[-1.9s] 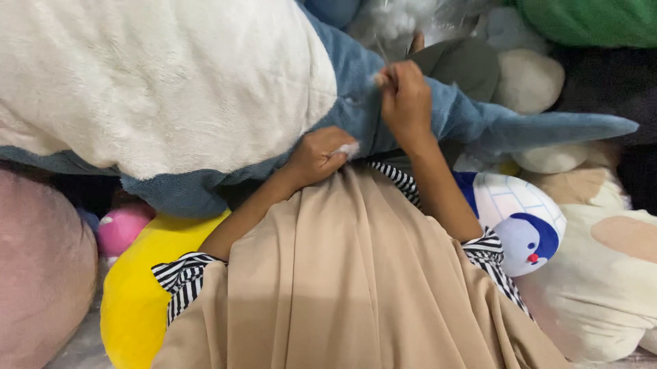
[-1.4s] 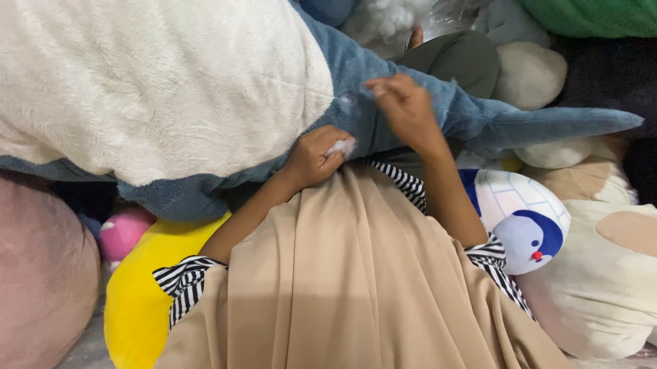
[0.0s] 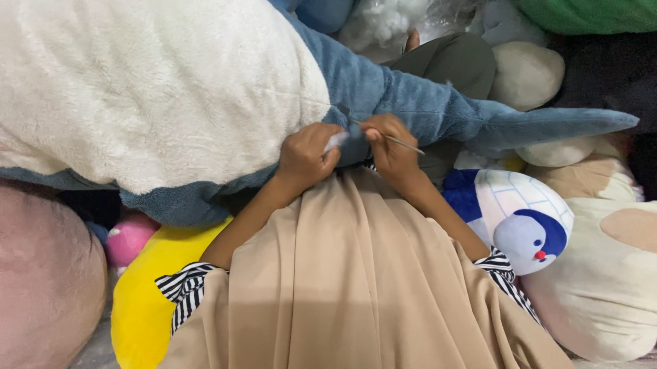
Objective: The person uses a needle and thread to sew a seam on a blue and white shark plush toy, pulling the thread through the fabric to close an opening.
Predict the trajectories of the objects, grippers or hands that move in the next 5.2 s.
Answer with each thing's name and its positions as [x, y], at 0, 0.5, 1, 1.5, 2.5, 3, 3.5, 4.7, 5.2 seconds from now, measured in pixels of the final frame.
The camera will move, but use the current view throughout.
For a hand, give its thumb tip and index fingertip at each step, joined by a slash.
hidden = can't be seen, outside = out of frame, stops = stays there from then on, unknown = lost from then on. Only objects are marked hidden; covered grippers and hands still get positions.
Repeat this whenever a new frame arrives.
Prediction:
long thin metal needle: [390, 137] [366, 139] [399, 113] [412, 121] [380, 93] [408, 100] [445, 109] [356, 137] [360, 132]
left hand: [337, 142]/[340, 129] [338, 140]/[338, 128] [336, 138]/[325, 109] [337, 138]/[325, 109] [342, 140]/[346, 134] [338, 145]/[344, 110] [338, 145]/[339, 106] stops
right hand: [368, 129]/[360, 128] [347, 127]/[344, 117] [385, 108]/[373, 104] [413, 114]/[395, 122] [377, 96]/[379, 95] [374, 107]/[362, 99] [460, 104]/[428, 106] [338, 122]/[338, 122] [346, 112]/[349, 115]

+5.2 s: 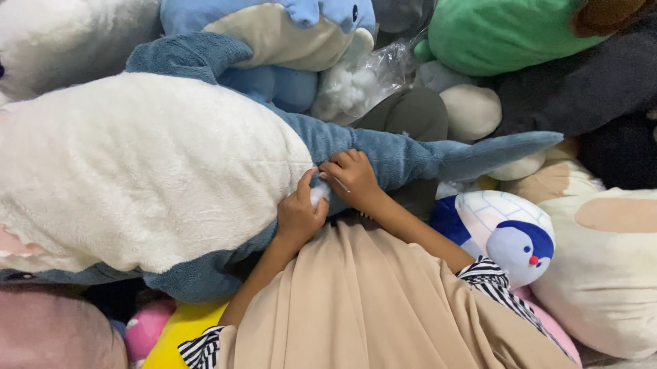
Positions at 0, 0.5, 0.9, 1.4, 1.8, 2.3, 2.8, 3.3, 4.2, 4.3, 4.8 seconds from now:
long thin metal needle: [338, 182] [339, 199] [339, 196] [337, 200] [340, 195] [367, 161] [373, 136] [376, 174] [367, 189] [369, 190] [347, 164]
wad of white stuffing: [319, 194] [322, 199] [322, 196] [320, 194] [320, 192] [306, 190] [300, 182] [319, 192] stops
left hand: [322, 198]/[315, 166] [328, 200]/[324, 173] [328, 198]/[326, 172] [325, 194]/[324, 167] [324, 195]/[322, 170] [310, 186]/[309, 172] [306, 177]/[300, 162] [334, 191]/[319, 169] [328, 188]/[322, 172] stops
right hand: [322, 168]/[325, 170] [328, 179]/[327, 176] [325, 183]/[324, 175] [326, 181]/[323, 176] [327, 179]/[325, 174] [348, 156]/[341, 156] [361, 132]/[352, 134] [368, 169]/[357, 165] [364, 186]/[357, 188] [367, 188]/[361, 190] [323, 148]/[318, 142]

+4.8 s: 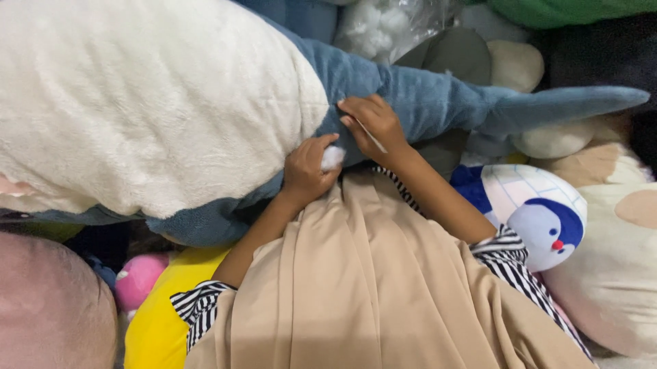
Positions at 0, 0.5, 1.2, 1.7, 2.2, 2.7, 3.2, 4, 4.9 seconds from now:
long thin metal needle: [368, 133] [364, 136] [366, 144] [398, 125] [410, 115] [434, 109] [349, 131] [371, 125] [410, 103]
left hand: [340, 155]/[337, 137] [338, 155]/[338, 138] [338, 155]/[338, 137] [340, 153]/[336, 136] [338, 156]/[336, 139] [335, 154]/[330, 134] [340, 147]/[326, 126] [335, 154]/[336, 138] [335, 155]/[335, 139]
right hand: [342, 112]/[338, 105] [346, 107]/[338, 103] [349, 110]/[333, 110] [382, 117]/[378, 116] [399, 110]/[386, 110] [431, 101]/[415, 106] [334, 144]/[335, 134] [348, 114]/[344, 109] [392, 102]/[385, 101]

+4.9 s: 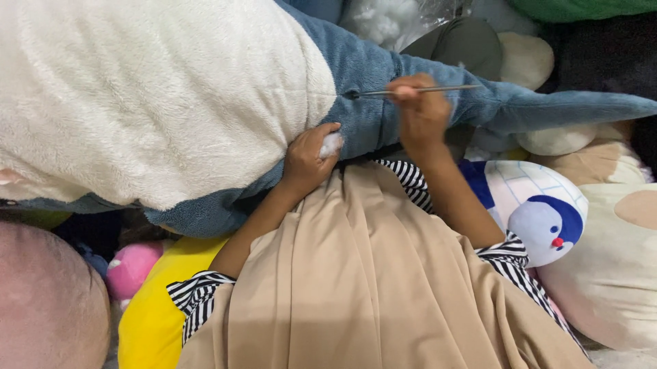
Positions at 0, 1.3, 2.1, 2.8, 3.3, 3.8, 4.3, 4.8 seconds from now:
long thin metal needle: [419, 90] hidden [343, 127] [359, 114] [349, 119] [355, 120] [408, 80] [432, 82]
left hand: [337, 143]/[338, 126] [331, 132]/[322, 114] [335, 134]/[325, 117] [335, 139]/[336, 123] [337, 141]/[333, 123] [340, 143]/[341, 130] [333, 140]/[333, 126] [337, 143]/[338, 130]
right hand: [401, 89]/[393, 88] [339, 134]/[342, 126] [339, 138]/[337, 135] [352, 124]/[353, 127] [344, 132]/[343, 131] [348, 132]/[349, 137] [385, 99]/[386, 103] [388, 89]/[376, 77]

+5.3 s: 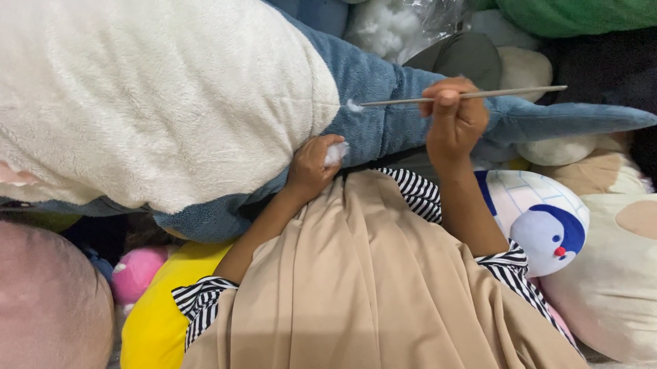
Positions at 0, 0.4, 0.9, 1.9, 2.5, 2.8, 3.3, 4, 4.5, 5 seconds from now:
long thin metal needle: [462, 95] [396, 105] [404, 100] [431, 111] [392, 106] [402, 105] [419, 102] [350, 129] [407, 92] [452, 94]
wad of white stuffing: [336, 153] [336, 154] [336, 154] [334, 154] [334, 153] [334, 152] [327, 147] [321, 145] [320, 151] [329, 157]
left hand: [336, 151]/[341, 139] [337, 152]/[341, 141] [339, 152]/[341, 141] [335, 151]/[340, 140] [338, 150]/[340, 139] [339, 152]/[338, 139] [338, 147]/[330, 131] [335, 143]/[324, 129] [331, 147]/[328, 138] [340, 152]/[336, 142]
right hand: [452, 92]/[427, 96] [371, 103]/[370, 110] [382, 99]/[380, 107] [416, 106]/[403, 114] [366, 101]/[367, 112] [383, 100]/[379, 109] [406, 94]/[389, 108] [338, 146]/[339, 138] [387, 104]/[388, 106] [385, 101]/[379, 105]

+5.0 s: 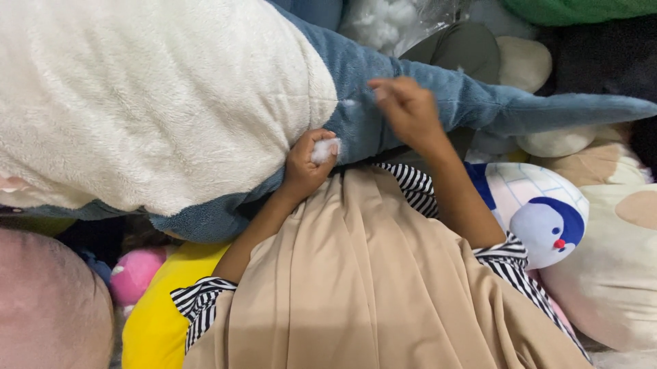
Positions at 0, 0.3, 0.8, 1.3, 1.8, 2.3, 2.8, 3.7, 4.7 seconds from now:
long thin metal needle: [447, 83] [483, 84] [398, 107] [378, 117] [377, 122] [424, 109] [390, 118] [344, 129] [350, 101]
wad of white stuffing: [324, 150] [325, 151] [326, 151] [326, 148] [326, 148] [321, 144] [318, 137] [323, 142] [328, 153]
left hand: [335, 145]/[331, 134] [334, 148]/[331, 136] [336, 146]/[333, 137] [336, 146]/[332, 133] [334, 146]/[333, 133] [331, 143]/[326, 130] [325, 136]/[321, 125] [334, 140]/[326, 128] [338, 150]/[336, 140]
right hand: [380, 92]/[373, 96] [468, 81]/[436, 94] [354, 105]/[359, 106] [346, 107]/[350, 105] [345, 105]/[353, 105] [412, 101]/[390, 107] [328, 150]/[334, 123] [341, 135]/[341, 133] [356, 109]/[351, 107]

